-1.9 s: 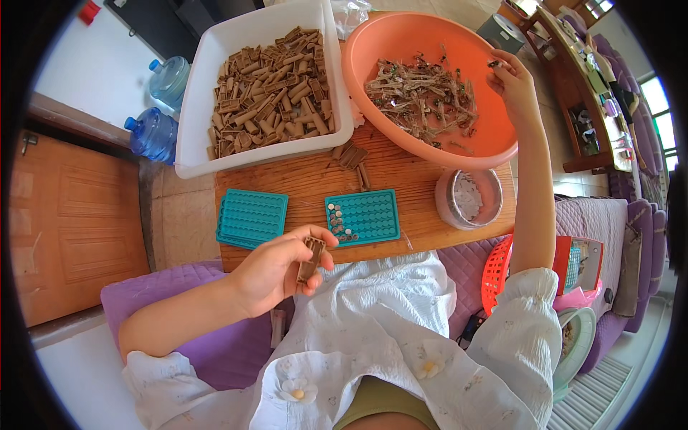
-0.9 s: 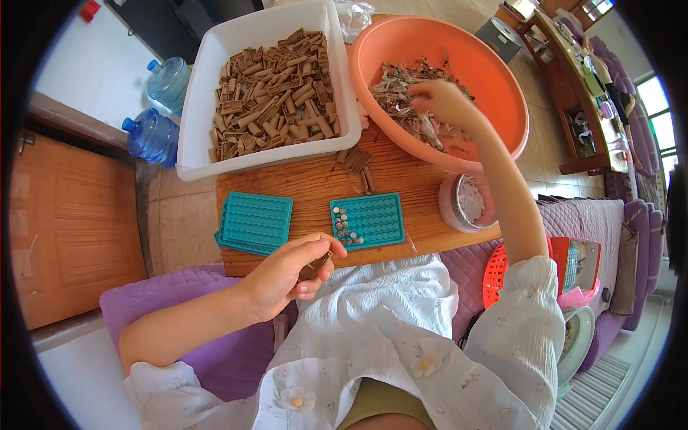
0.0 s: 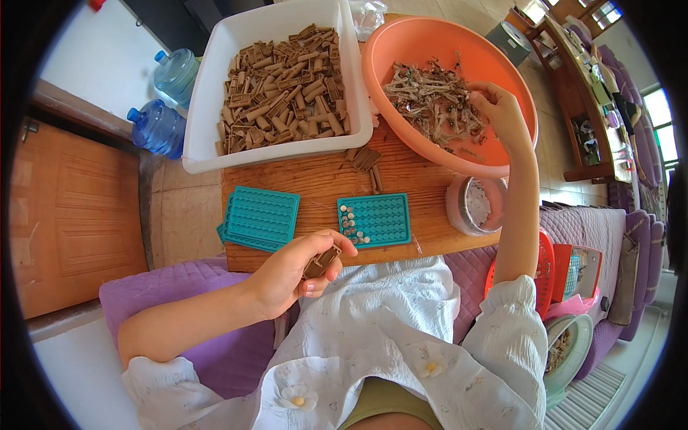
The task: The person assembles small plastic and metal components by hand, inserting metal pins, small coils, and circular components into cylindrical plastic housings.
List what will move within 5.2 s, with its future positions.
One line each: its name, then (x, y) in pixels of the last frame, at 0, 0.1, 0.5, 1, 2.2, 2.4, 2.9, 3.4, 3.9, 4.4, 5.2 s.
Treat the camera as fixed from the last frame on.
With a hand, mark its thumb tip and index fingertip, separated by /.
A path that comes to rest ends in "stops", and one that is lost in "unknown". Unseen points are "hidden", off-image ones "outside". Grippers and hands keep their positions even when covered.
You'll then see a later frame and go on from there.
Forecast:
brown plastic housing half: (321, 261) (320, 259) (324, 218) (326, 227) (328, 232) (321, 215) (311, 206) (315, 198) (311, 201) (308, 201) (323, 219)
LED wire bundle with circuit board: (471, 103) (470, 105) (367, 206) (342, 228) (339, 241) (328, 224) (314, 218) (317, 225) (322, 236) (320, 252) (327, 217)
left hand: (326, 238)/(349, 255) (323, 238)/(347, 250) (333, 230)/(339, 204) (340, 257)/(337, 202) (344, 265)/(337, 205) (335, 242)/(330, 192) (300, 190)/(323, 179) (318, 203)/(325, 180) (311, 205)/(312, 171) (305, 195)/(310, 169) (324, 224)/(328, 193)
right hand: (471, 95)/(466, 89) (468, 100)/(460, 94) (371, 216)/(378, 199) (345, 238)/(353, 231) (343, 253)/(349, 238) (335, 254)/(340, 228) (323, 243)/(314, 218) (329, 235)/(327, 209) (330, 227)/(344, 213) (323, 233)/(329, 215) (343, 241)/(344, 198)

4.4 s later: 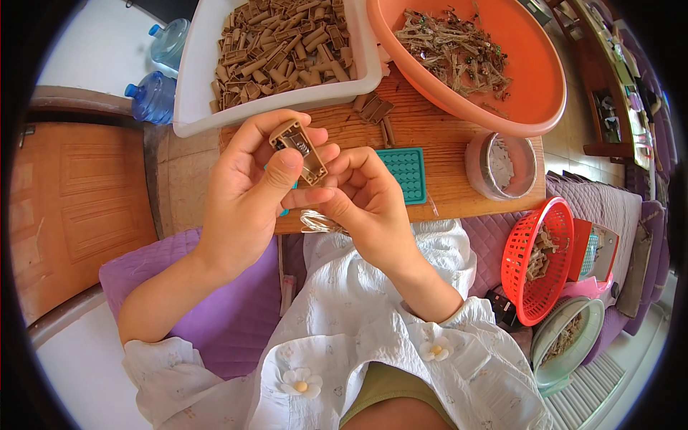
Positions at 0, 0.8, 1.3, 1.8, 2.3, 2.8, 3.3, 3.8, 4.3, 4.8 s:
brown plastic housing half: (299, 154) (320, 176) (331, 176) (329, 182) (328, 189) (326, 187) (324, 182) (338, 188) (330, 187) (321, 187)
LED wire bundle with circuit board: (317, 216) (325, 174) (331, 185) (327, 174) (324, 179) (322, 179) (319, 184) (333, 188) (326, 184) (316, 178)
silver button battery: hidden hidden hidden hidden (366, 161) (327, 185) (324, 192) hidden hidden hidden
silver button battery: hidden hidden hidden hidden hidden hidden hidden (373, 192) (336, 186) (324, 184)
left hand: (293, 145)/(304, 115) (319, 182)/(328, 145) (340, 195)/(340, 158) (336, 184)/(339, 153) (338, 196)/(339, 157) (327, 185)/(341, 165) (324, 194)/(341, 171) (340, 204)/(349, 175) (334, 195)/(345, 174) (320, 186)/(338, 172)
right hand: (322, 192)/(330, 171) (346, 202)/(347, 150) (338, 190)/(342, 159) (364, 166)/(369, 153) (371, 165)/(377, 147) (384, 174)/(389, 163) (359, 169)/(356, 158) (374, 185)/(396, 171) (359, 192)/(357, 186) (365, 174)/(362, 163)

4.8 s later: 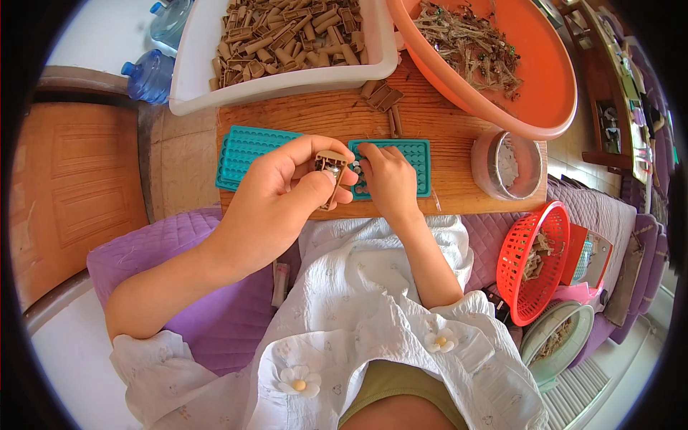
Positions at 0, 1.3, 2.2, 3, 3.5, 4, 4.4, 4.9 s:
brown plastic housing half: (330, 174) (345, 215) (348, 182) (346, 173) (331, 151) (337, 163) (338, 197) (332, 198)
LED wire bundle with circuit board: (325, 164) (329, 193) (343, 175) (342, 168) (316, 113) (314, 112) (286, 144) (314, 154)
silver button battery: (358, 162) (348, 215) (351, 175) (352, 166) hidden hidden hidden hidden
brown plastic cover half: hidden hidden (422, 116) (424, 115) (374, 148) (353, 166) (337, 215) (332, 215)
brown plastic cover half: (394, 120) (394, 120) (411, 111) (388, 115) stops
left hand: (330, 174)/(349, 159) (342, 227)/(351, 202) (351, 188)/(363, 158) (345, 178)/(352, 142) (334, 169)/(338, 121) (346, 193)/(345, 134) (361, 228)/(355, 174) (354, 241)/(355, 178)
right hand: (369, 163)/(366, 152) (354, 217)/(361, 179) (417, 124)/(419, 109) (426, 125)/(429, 100) (375, 171)/(374, 136) (334, 191)/(348, 158) (296, 220)/(300, 200) (355, 223)/(350, 204)

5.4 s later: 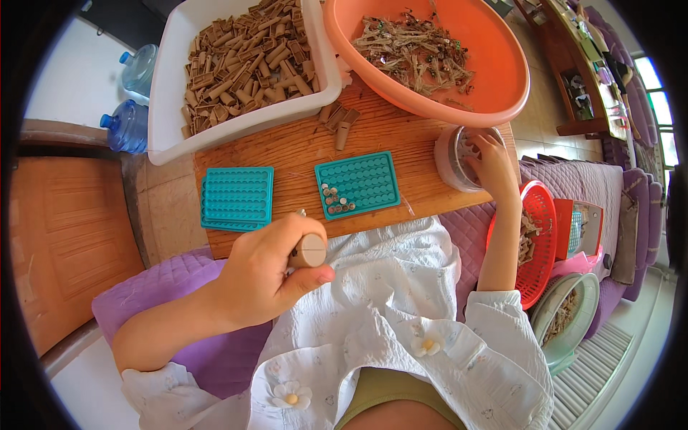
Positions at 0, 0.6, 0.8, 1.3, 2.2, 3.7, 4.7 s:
brown plastic housing half: (310, 244) (314, 234) (320, 222) (307, 218) (306, 225) (298, 222) (305, 235)
LED wire bundle with circuit board: (302, 213) (262, 194) (276, 182) (325, 274) (318, 277) (311, 275) (308, 284)
brown plastic cover half: (312, 258) (323, 237) (329, 226) (314, 219) (312, 225) (304, 223) (310, 235)
small clear plastic tab: hidden (481, 146) (489, 148) (392, 169) (315, 204) (305, 202) (316, 217)
left hand: (338, 277)/(319, 241) (333, 259)/(322, 222) (327, 242)/(332, 209) (290, 189)/(321, 195) (296, 200)/(319, 205) (291, 201)/(312, 209) (299, 212)/(319, 218)
right hand: (472, 156)/(474, 143) (486, 150)/(484, 148) (491, 148)/(488, 146) (397, 168)/(399, 162) (320, 203)/(319, 198) (311, 194)/(311, 199) (320, 220)/(319, 214)

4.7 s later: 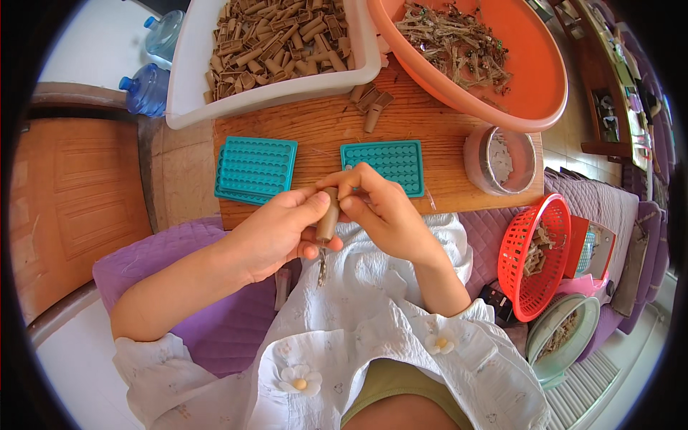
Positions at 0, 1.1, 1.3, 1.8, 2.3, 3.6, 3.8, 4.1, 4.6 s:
brown plastic housing half: hidden hidden hidden hidden hidden (286, 175) (300, 193) (274, 173) (295, 174)
LED wire bundle with circuit board: hidden hidden hidden (502, 6) (551, 46) (543, 62) (547, 59) (465, 99) (315, 177)
left hand: (322, 190)/(341, 199) (264, 50)/(266, 34) (268, 50)/(267, 40) (274, 51)/(278, 38) (255, 55)/(260, 41) (276, 197)/(291, 163) (291, 210)/(307, 178) (272, 160)/(306, 155) (307, 203)/(309, 154)
right hand: (343, 202)/(343, 195) (549, 94)/(543, 79) (499, 50)/(505, 53) outside/(524, 1) (563, 15)/(558, 13) (535, 53)/(534, 55) (553, 35)/(551, 33) (476, 75)/(471, 66) (321, 188)/(331, 177)

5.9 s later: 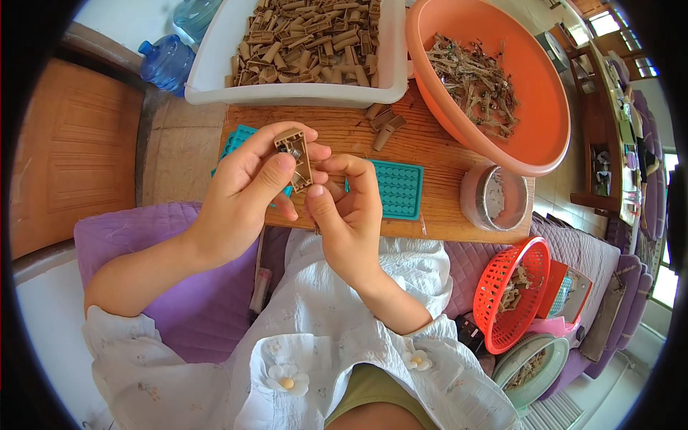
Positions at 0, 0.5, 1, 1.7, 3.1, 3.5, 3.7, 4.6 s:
brown plastic housing half: (295, 160) (289, 156) (290, 153) (309, 171) (309, 191) (311, 197) (317, 196) (315, 202)
LED wire bundle with circuit board: (296, 159) (287, 153) (287, 148) (309, 159) (308, 174) (310, 183) (315, 190) (312, 190)
silver button battery: hidden hidden hidden hidden (359, 185) (361, 180) (323, 198) (316, 200)
left hand: (292, 150)/(312, 133) (282, 145)/(303, 128) (283, 142)/(295, 117) (304, 175)/(318, 149) (312, 183)/(323, 167) (315, 194)/(325, 172) (316, 204)/(327, 179) (313, 202)/(330, 187)
right hand: (311, 191)/(323, 166) (312, 188)/(336, 157) (314, 187)/(334, 152) (307, 194)/(330, 143) (366, 189)/(366, 181) (365, 185)/(368, 178) (334, 200)/(337, 191) (358, 177)/(359, 171)

